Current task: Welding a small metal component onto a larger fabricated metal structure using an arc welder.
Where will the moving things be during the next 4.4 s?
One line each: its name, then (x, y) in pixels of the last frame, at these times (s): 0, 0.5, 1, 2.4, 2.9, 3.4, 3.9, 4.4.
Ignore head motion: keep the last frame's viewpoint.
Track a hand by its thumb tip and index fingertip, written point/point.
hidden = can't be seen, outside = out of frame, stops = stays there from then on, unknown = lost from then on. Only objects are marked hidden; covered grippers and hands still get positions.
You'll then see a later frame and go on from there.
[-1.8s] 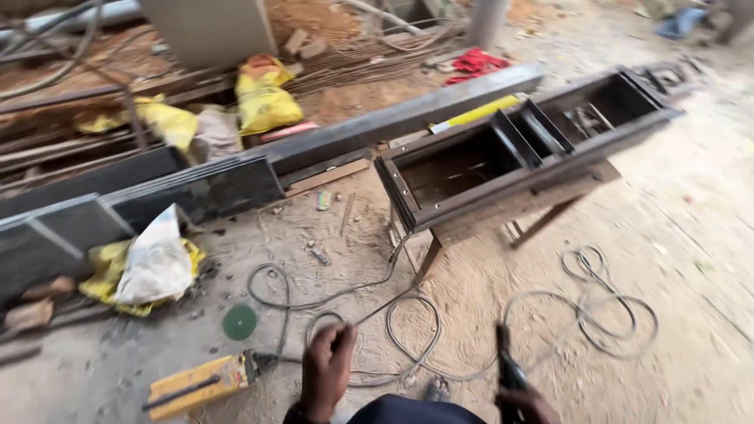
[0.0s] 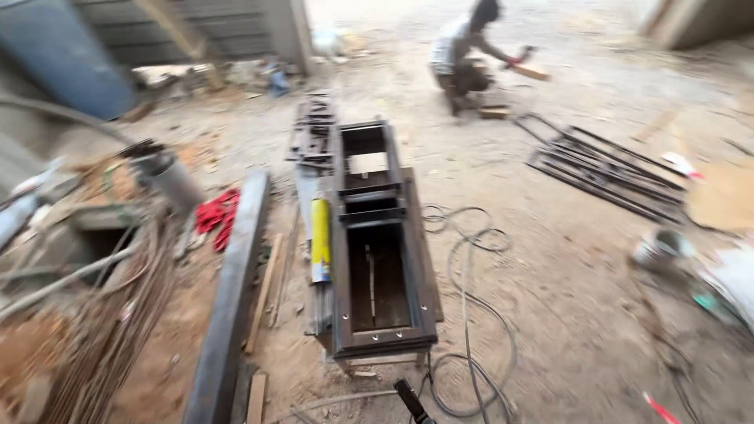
dark welding glass piece: hidden outside outside (366, 370) (359, 368) (332, 330) (352, 353) (360, 366)
left hand: (315, 378)/(298, 365) (267, 407)/(272, 388) outside (335, 358)/(347, 343) (330, 358)/(340, 346) (307, 336)/(311, 324) (316, 352)/(323, 338) (330, 360)/(339, 344)

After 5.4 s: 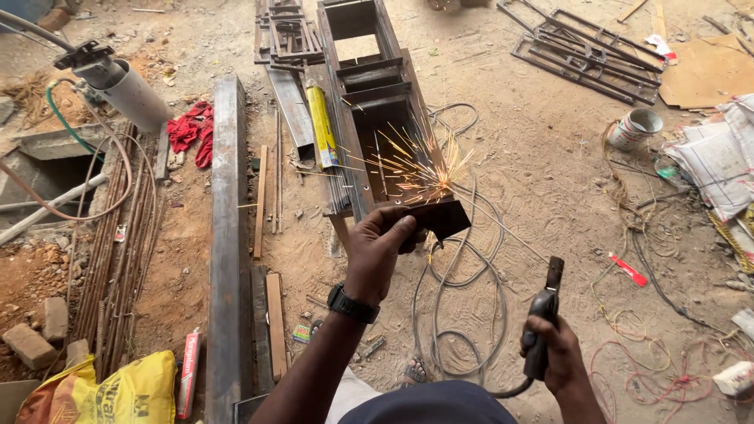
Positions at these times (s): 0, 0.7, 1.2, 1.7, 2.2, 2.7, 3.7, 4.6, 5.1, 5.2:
black electrode holder with welding rod: (543, 316) (504, 308) (502, 309) (504, 313) (507, 311) (513, 309) (537, 309) (508, 306) stops
dark welding glass piece: (437, 219) (443, 211) (455, 225) (458, 226) (458, 221) (458, 220) (406, 210) (454, 211) (459, 217) (457, 217)
left hand: (410, 219)/(412, 209) (409, 218)/(408, 210) (425, 227)/(426, 219) (428, 227)/(429, 220) (427, 228)/(427, 220) (429, 229)/(428, 220) (382, 224)/(381, 218) (416, 218)/(417, 209) (427, 223)/(428, 215) (427, 223)/(427, 214)
right hand: (531, 320)/(528, 314) (474, 346)/(515, 303) (475, 346)/(514, 302) (475, 348)/(519, 305) (475, 348)/(516, 310) (477, 342)/(514, 315) (523, 340)/(530, 312) (477, 340)/(513, 315) stops

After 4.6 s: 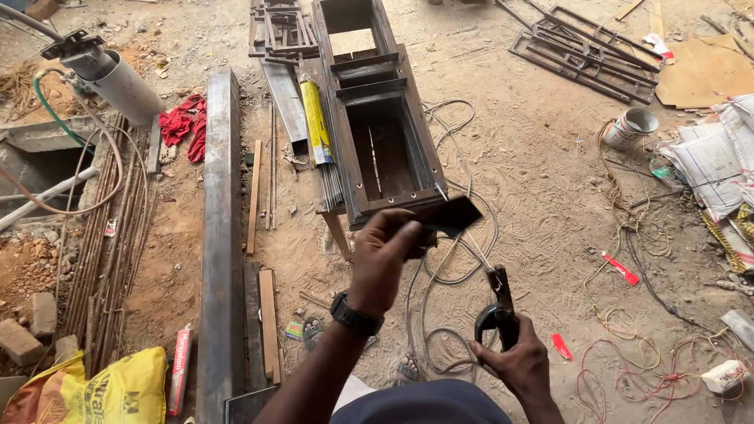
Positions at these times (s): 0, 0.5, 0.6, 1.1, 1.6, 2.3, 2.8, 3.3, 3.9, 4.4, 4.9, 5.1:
black electrode holder with welding rod: (503, 311) (504, 310) (503, 308) (537, 320) (501, 316) (506, 313) stops
dark welding glass piece: (448, 217) (453, 223) (451, 223) (452, 221) (411, 199) (452, 215) (452, 222) stops
left hand: (410, 224)/(411, 214) (421, 229)/(422, 220) (421, 229)/(422, 220) (421, 227)/(422, 218) (390, 215)/(389, 207) (417, 224)/(417, 213) (423, 228)/(423, 220) stops
right hand: (471, 345)/(508, 321) (474, 345)/(510, 321) (474, 343)/(510, 320) (537, 318)/(522, 313) (477, 350)/(511, 318) (477, 348)/(515, 320) stops

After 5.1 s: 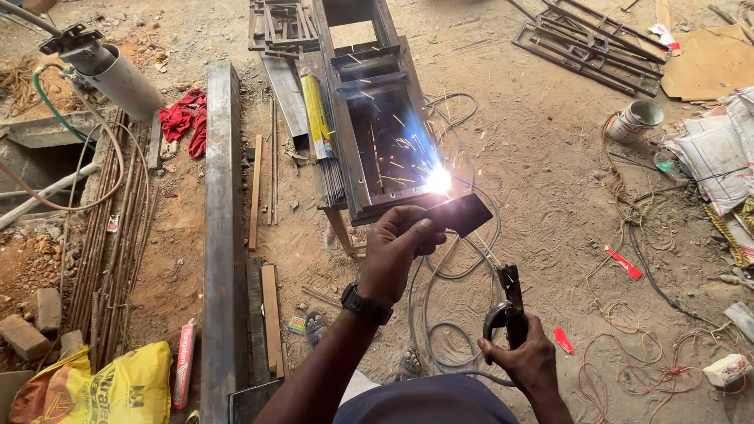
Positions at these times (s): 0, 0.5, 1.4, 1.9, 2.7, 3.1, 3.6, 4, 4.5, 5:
black electrode holder with welding rod: (512, 310) (512, 311) (511, 310) (511, 311) (510, 311) (507, 313) (520, 339) (506, 361) (483, 363) (481, 364)
dark welding glass piece: (458, 216) (459, 216) (457, 217) (459, 219) (461, 219) (462, 222) (392, 201) (421, 197) (486, 184) (551, 236)
left hand: (427, 222)/(427, 214) (427, 223)/(427, 215) (427, 225)/(426, 215) (427, 225)/(428, 217) (428, 226)/(429, 217) (430, 228)/(430, 219) (372, 212)/(367, 205) (398, 206)/(397, 200) (458, 188)/(456, 182) (513, 221)/(516, 212)
right hand: (482, 344)/(519, 317) (482, 345)/(518, 320) (479, 344)/(517, 322) (480, 344)/(515, 321) (478, 343)/(513, 320) (475, 345)/(511, 322) (486, 352)/(508, 342) (492, 365)/(493, 357) (457, 362)/(468, 360) (458, 362)/(469, 356)

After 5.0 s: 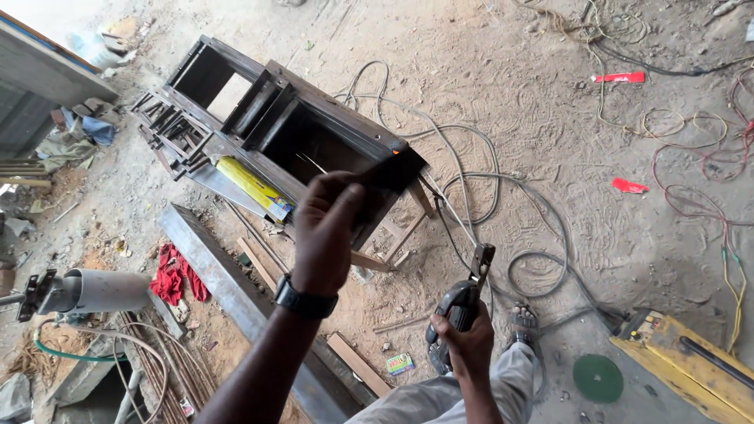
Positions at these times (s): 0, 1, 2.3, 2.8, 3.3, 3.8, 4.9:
dark welding glass piece: (392, 173) (419, 190) (349, 158) (421, 194) (421, 194) (379, 170) (417, 194)
left hand: (350, 187)/(350, 176) (381, 199)/(382, 187) (327, 181)/(323, 172) (385, 202)/(385, 188) (386, 201)/(387, 190) (355, 187)/(354, 175) (380, 200)/(382, 187)

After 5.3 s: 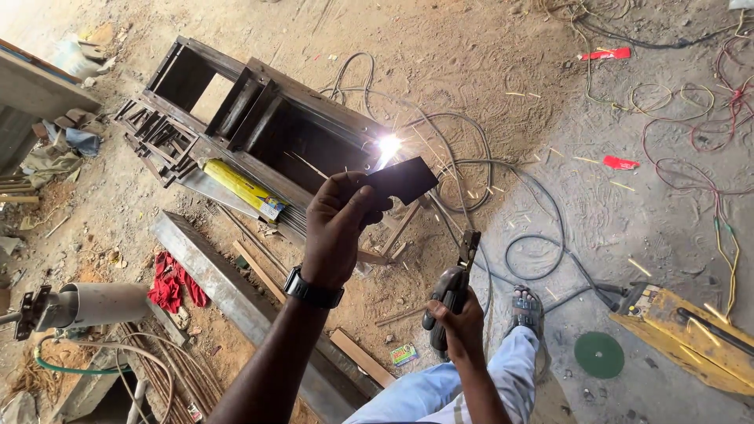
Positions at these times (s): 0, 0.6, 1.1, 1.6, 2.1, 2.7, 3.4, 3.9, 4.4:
dark welding glass piece: (401, 180) (376, 165) (340, 153) (404, 179) (399, 178) (335, 148) (411, 176) stops
left hand: (366, 191)/(367, 177) (345, 181)/(343, 168) (313, 176)/(308, 168) (368, 190)/(368, 179) (363, 189)/(363, 178) (315, 173)/(309, 164) (375, 185)/(375, 174) stops

